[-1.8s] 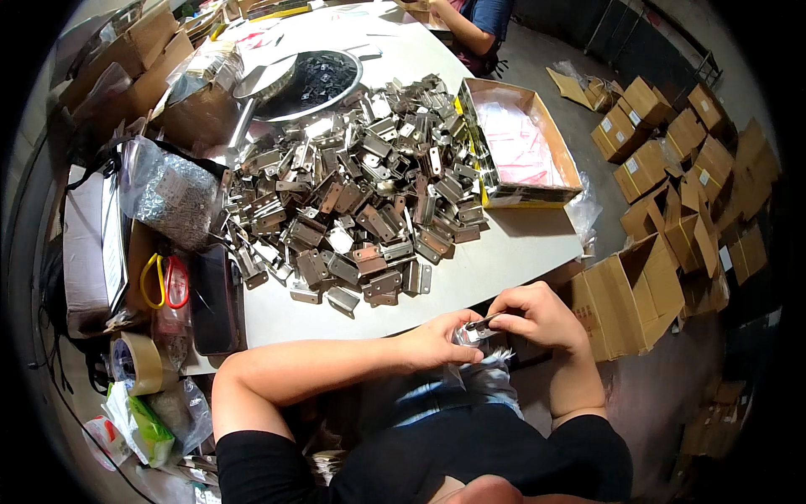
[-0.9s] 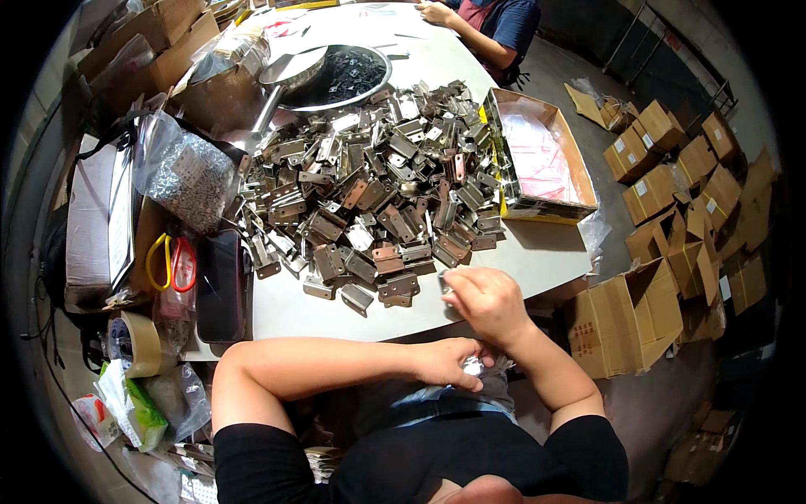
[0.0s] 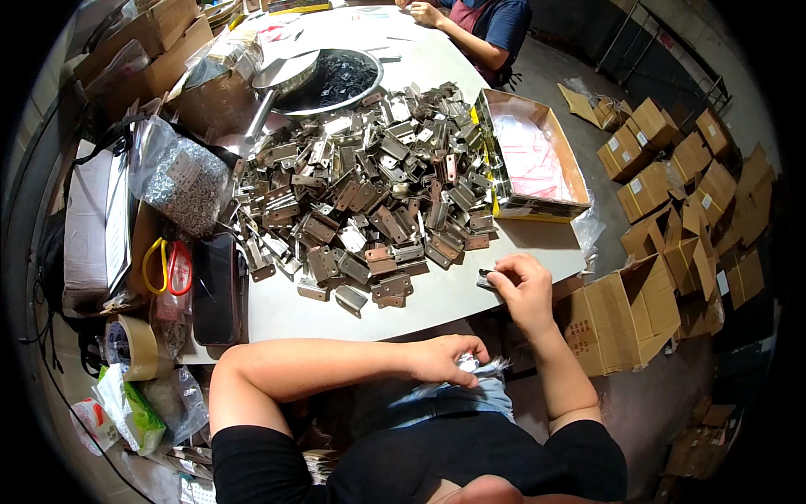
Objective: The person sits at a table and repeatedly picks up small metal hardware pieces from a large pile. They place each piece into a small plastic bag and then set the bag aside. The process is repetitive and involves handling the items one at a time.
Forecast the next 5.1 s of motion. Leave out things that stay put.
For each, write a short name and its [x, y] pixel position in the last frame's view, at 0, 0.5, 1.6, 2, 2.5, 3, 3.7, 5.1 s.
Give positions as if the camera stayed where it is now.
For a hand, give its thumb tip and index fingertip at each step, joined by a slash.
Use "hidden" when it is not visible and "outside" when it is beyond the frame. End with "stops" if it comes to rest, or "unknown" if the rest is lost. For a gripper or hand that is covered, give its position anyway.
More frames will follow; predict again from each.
small clear zip bag: [467, 363] [468, 362] [466, 362] [468, 351] [468, 343] [468, 350] [469, 355] [470, 324]
metal angle bracket: [486, 280] hidden [456, 281] [460, 281] hidden hidden hidden hidden
metal angle bracket: [446, 244] [448, 245] [472, 274] [465, 275] hidden hidden hidden hidden
metal angle bracket: hidden hidden [478, 263] [478, 263] [478, 263] [478, 263] hidden [475, 317]
left hand: [475, 388]/[484, 365] [473, 387]/[483, 362] [474, 388]/[483, 363] [479, 373]/[484, 348] [485, 363]/[487, 341] [486, 377]/[491, 357] [481, 381]/[488, 357] [487, 360]/[499, 302]
right hand: [489, 279]/[495, 273] [462, 252]/[449, 242] [478, 276]/[481, 273] [473, 278]/[476, 270] [487, 337]/[486, 327] [484, 333]/[478, 324] [450, 263]/[455, 247] [480, 346]/[476, 333]

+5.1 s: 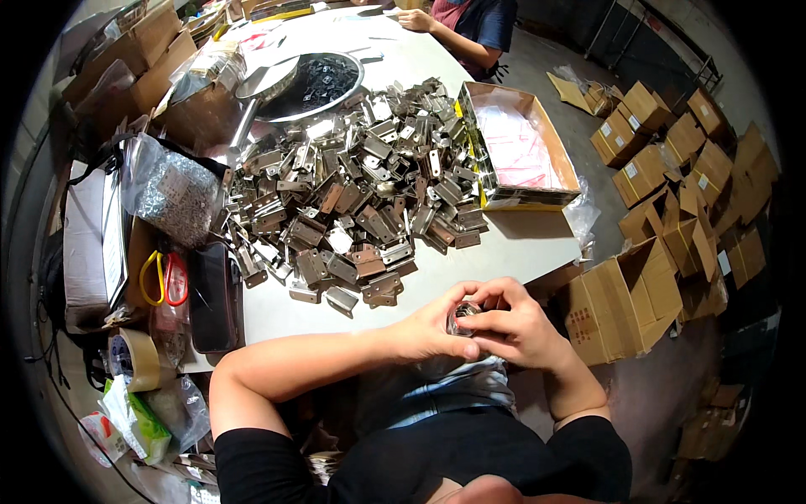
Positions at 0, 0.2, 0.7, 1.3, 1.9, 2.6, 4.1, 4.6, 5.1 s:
small clear zip bag: [462, 319] [461, 297] [446, 275] [450, 273] [459, 275] hidden hidden hidden hidden
small clear zip bag: hidden hidden hidden hidden hidden hidden [476, 296] [466, 301] [458, 319]
left hand: [480, 354]/[491, 295] [475, 328]/[478, 257] [460, 279]/[449, 251] [446, 261]/[444, 260] [444, 264]/[441, 264] [460, 295]/[456, 281] [459, 294]/[457, 293] [462, 314]/[463, 293] [478, 333]/[479, 297]
right hand: [474, 340]/[468, 327] [475, 315]/[479, 306] [469, 281]/[470, 269] [456, 269]/[459, 259] [492, 278]/[496, 272] [618, 265]/[621, 267] [495, 287]/[505, 276] [467, 334]/[468, 309] [468, 246]/[478, 228]

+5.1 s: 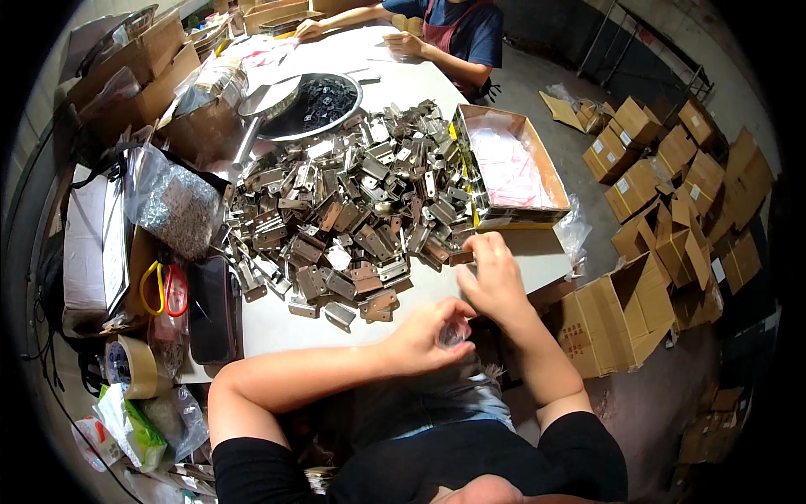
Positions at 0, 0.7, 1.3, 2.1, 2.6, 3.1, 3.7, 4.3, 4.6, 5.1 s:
small clear zip bag: [452, 334] [458, 353] [461, 354] [462, 363] [462, 360] [462, 359] [460, 355] [455, 350] [459, 355] [458, 359]
metal angle bracket: [461, 257] [446, 291] [446, 291] [446, 291] [446, 291] [446, 291] [446, 291] [446, 301] [464, 349] hidden
metal angle bracket: hidden hidden [469, 260] [446, 301] [450, 302] [482, 287] [459, 281] [449, 295] [461, 344] hidden
left hand: [472, 347]/[472, 312] [471, 366]/[478, 340] [471, 368]/[479, 342] [475, 386]/[478, 363] [474, 383]/[477, 360] [474, 382]/[477, 360] [474, 379]/[477, 357] [471, 374]/[474, 354] [474, 368]/[481, 353] [475, 373]/[476, 359]
right hand: [461, 263]/[470, 246] [460, 273]/[459, 265] [474, 269]/[473, 252] [459, 290]/[459, 280] [467, 293]/[466, 284] [494, 285]/[499, 282] [476, 279]/[479, 277] [460, 294]/[465, 290] [474, 340]/[472, 329] [461, 269]/[467, 263]

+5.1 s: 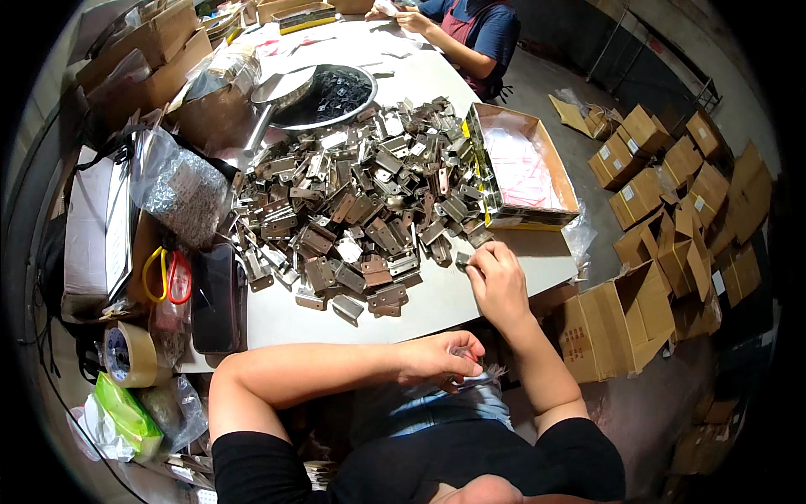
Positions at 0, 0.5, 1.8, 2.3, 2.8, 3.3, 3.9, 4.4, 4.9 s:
metal angle bracket: [463, 261] [473, 257] [468, 282] [470, 342] hidden hidden hidden hidden hidden
metal angle bracket: [480, 237] [480, 237] [480, 237] [480, 237] [480, 237] [480, 237] [480, 237] [458, 295] hidden
metal angle bracket: [441, 252] [441, 252] [441, 252] [441, 252] [441, 252] [441, 252] [465, 268] [460, 287] hidden
right hand: [470, 268]/[476, 261] [484, 263]/[487, 258] [476, 292]/[480, 286] [484, 343]/[475, 331] [483, 312]/[483, 294] [456, 280]/[456, 263] [472, 268]/[468, 260] [471, 288]/[472, 284] [468, 357]/[465, 346]

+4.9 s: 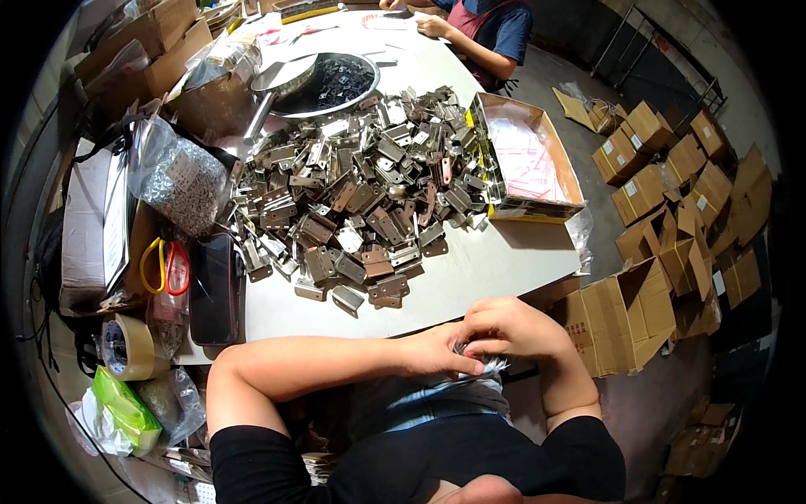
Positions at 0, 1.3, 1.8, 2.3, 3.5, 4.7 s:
small clear zip bag: [462, 349] [472, 350] [467, 338] [467, 336] [464, 281] hidden
metal angle bracket: [435, 247] [466, 252] [479, 327] hidden hidden hidden
left hand: [483, 371]/[490, 350] [483, 375]/[495, 349] [485, 361]/[488, 332] [487, 357]/[492, 313] [455, 274]/[451, 274] [467, 312]/[464, 301]
right hand: [470, 350]/[467, 339] [469, 265]/[478, 260] [493, 334]/[489, 321] [484, 343]/[470, 324] [466, 279]/[474, 273] [544, 190]/[551, 183]

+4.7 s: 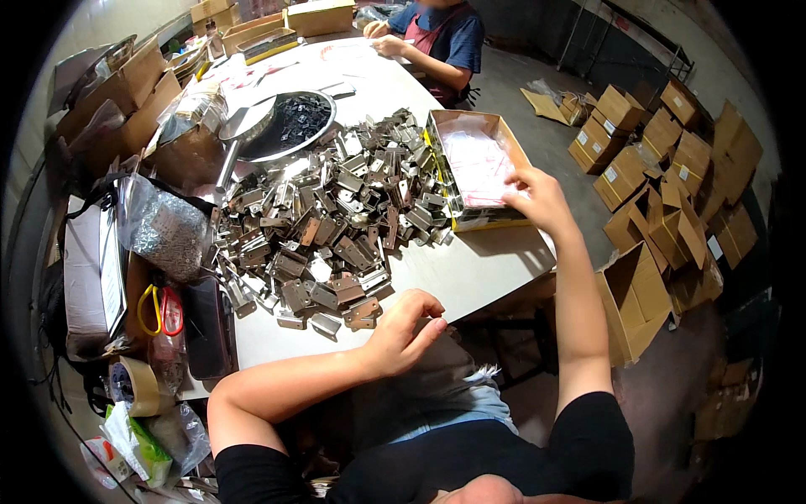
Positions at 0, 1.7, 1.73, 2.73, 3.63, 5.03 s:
small clear zip bag: hidden [456, 330] [459, 333] [462, 370] [457, 378] [458, 372]
bunch of metal brackets: [351, 306] [351, 306] [351, 306] [351, 306] [405, 283] [409, 291]
left hand: [441, 325]/[436, 314] [462, 330]/[450, 329] [460, 333]/[449, 330] [455, 394]/[468, 356] [444, 390]/[472, 367] [441, 390]/[462, 363]
right hand: [507, 194]/[514, 186] [471, 336]/[468, 315] [470, 341]/[467, 319] [435, 360]/[420, 345] [401, 323]/[394, 267] [453, 281]/[454, 264]

